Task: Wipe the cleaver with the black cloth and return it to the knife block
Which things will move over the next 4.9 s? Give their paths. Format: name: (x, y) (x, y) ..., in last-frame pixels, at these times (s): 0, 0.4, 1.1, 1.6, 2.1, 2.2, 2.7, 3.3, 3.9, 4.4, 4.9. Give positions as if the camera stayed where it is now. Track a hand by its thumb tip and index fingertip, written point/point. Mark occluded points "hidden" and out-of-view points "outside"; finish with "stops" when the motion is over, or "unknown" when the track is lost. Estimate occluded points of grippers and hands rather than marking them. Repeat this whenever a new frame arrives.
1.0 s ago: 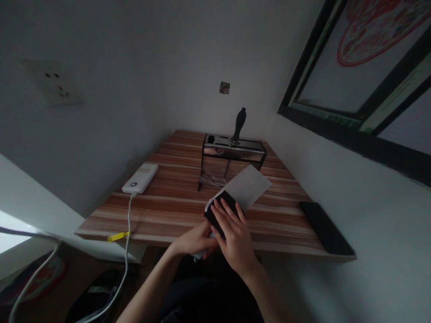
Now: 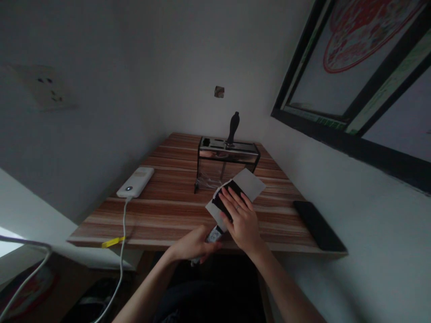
black cloth: (228, 196) (244, 181) (250, 179) (220, 205) (209, 217) (209, 216) (223, 199) (249, 178) (254, 179) (223, 201) (209, 218)
left hand: (221, 247)/(215, 249) (219, 247)/(213, 251) (223, 253)/(211, 254) (217, 249)/(215, 249) (212, 248)/(213, 247) (211, 247)/(212, 248) (220, 246)/(218, 245) (219, 249)/(215, 249) (220, 250)/(214, 250) (219, 248)/(216, 249) (211, 248)/(208, 252)
right hand: (222, 212)/(217, 194) (238, 193)/(235, 178) (243, 189)/(241, 173) (211, 221)/(207, 203) (201, 232)/(195, 214) (202, 232)/(196, 213) (216, 213)/(211, 196) (243, 188)/(240, 174) (246, 187)/(245, 170) (216, 215)/(211, 198) (202, 233)/(194, 216)

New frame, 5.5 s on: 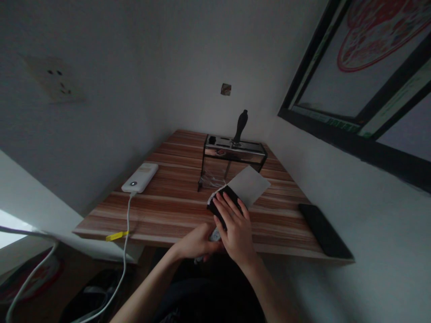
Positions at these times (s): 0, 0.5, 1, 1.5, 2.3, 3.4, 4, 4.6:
black cloth: (224, 203) (246, 181) (254, 176) (233, 195) (214, 213) (254, 176) (251, 179) (215, 215)
left hand: (222, 246)/(219, 249) (224, 247)/(217, 247) (223, 248)/(217, 247) (223, 247)/(220, 246) (213, 247)/(216, 247) (223, 246)/(216, 247) (222, 247)/(215, 250) (213, 248)/(216, 248)
right hand: (217, 216)/(212, 199) (238, 192)/(235, 178) (248, 182)/(247, 167) (225, 207)/(220, 191) (208, 229)/(199, 211) (250, 181)/(246, 166) (242, 192)/(238, 177) (208, 229)/(201, 212)

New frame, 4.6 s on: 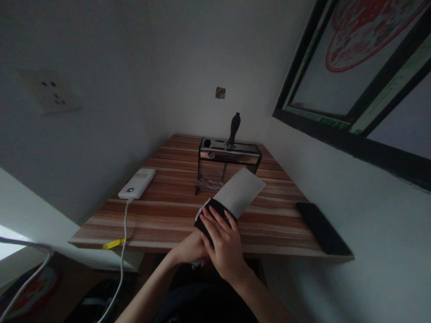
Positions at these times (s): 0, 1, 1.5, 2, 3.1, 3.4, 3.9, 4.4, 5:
black cloth: (212, 217) (218, 210) (237, 190) (250, 179) (226, 204) (214, 220) (218, 212) (244, 182) (247, 179)
left hand: (212, 252)/(214, 251) (217, 250)/(216, 251) (222, 248)/(215, 248) (221, 252)/(215, 251) (220, 251)/(218, 251) (211, 252)/(210, 254) (215, 251)/(217, 246) (223, 250)/(216, 251) (222, 250)/(215, 251)
right hand: (205, 232)/(198, 215) (214, 226)/(206, 209) (231, 203)/(226, 188) (246, 189)/(242, 175) (217, 219)/(209, 202) (203, 238)/(195, 219) (207, 229)/(201, 210) (236, 195)/(231, 180) (239, 186)/(236, 174)

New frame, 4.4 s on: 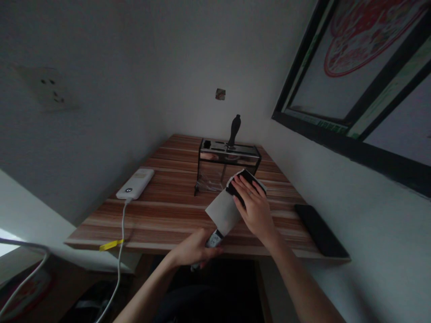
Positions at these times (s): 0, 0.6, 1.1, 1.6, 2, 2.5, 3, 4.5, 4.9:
black cloth: (244, 184) (247, 180) (223, 208) (212, 221) (212, 219) (227, 201) (246, 180) (212, 220) (213, 219)
left hand: (221, 252)/(214, 253) (221, 251)/(214, 253) (216, 253)/(215, 252) (211, 253)/(220, 247) (210, 251)/(213, 251) (220, 250)/(216, 250) (220, 250)/(213, 254) unknown
right hand: (236, 196)/(230, 181) (238, 187)/(235, 175) (211, 221)/(205, 206) (200, 237)/(193, 220) (203, 235)/(194, 217) (219, 214)/(211, 200) (241, 190)/(235, 177) (202, 235)/(195, 216) (204, 235)/(196, 216)

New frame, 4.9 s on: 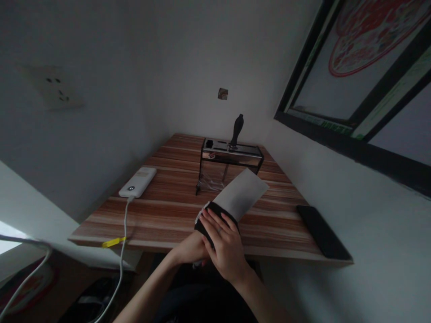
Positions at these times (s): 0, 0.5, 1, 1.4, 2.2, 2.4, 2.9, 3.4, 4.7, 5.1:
black cloth: (215, 219) (231, 198) (250, 178) (250, 180) (212, 222) (211, 224) (217, 215) (241, 188) (226, 205) (212, 222)
left hand: (212, 252)/(216, 249) (222, 249)/(216, 251) stops
right hand: (206, 234)/(197, 215) (224, 211)/(217, 197) (246, 187)/(240, 175) (245, 188)/(241, 175) (203, 235)/(195, 216) (201, 237)/(194, 217) (207, 231)/(200, 214) (233, 199)/(227, 185) (216, 217)/(211, 204) (202, 236)/(193, 219)

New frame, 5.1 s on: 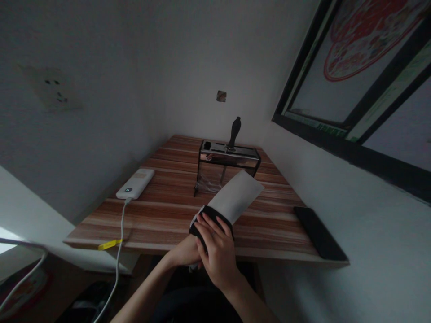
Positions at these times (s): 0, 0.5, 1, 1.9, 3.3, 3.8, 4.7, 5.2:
steel cleaver: (229, 206) (229, 204) (226, 206) (232, 213) (225, 206) (213, 180) (267, 66) (262, 79)
black cloth: (210, 223) (211, 222) (227, 202) (274, 189) (241, 224) (236, 221) stops
left hand: (206, 253)/(205, 258) (207, 252)/(210, 254) (219, 250)/(214, 250) (219, 256)/(212, 256) (214, 254)/(208, 239) (196, 211)/(192, 206) (240, 60)/(222, 56) (279, 49)/(270, 38)
right hand: (199, 237)/(191, 220) (202, 237)/(194, 221) (219, 214)/(211, 203) (283, 186)/(279, 180) (243, 208)/(240, 203) (249, 207)/(246, 202) (258, 185)/(256, 183) (249, 189)/(249, 187)

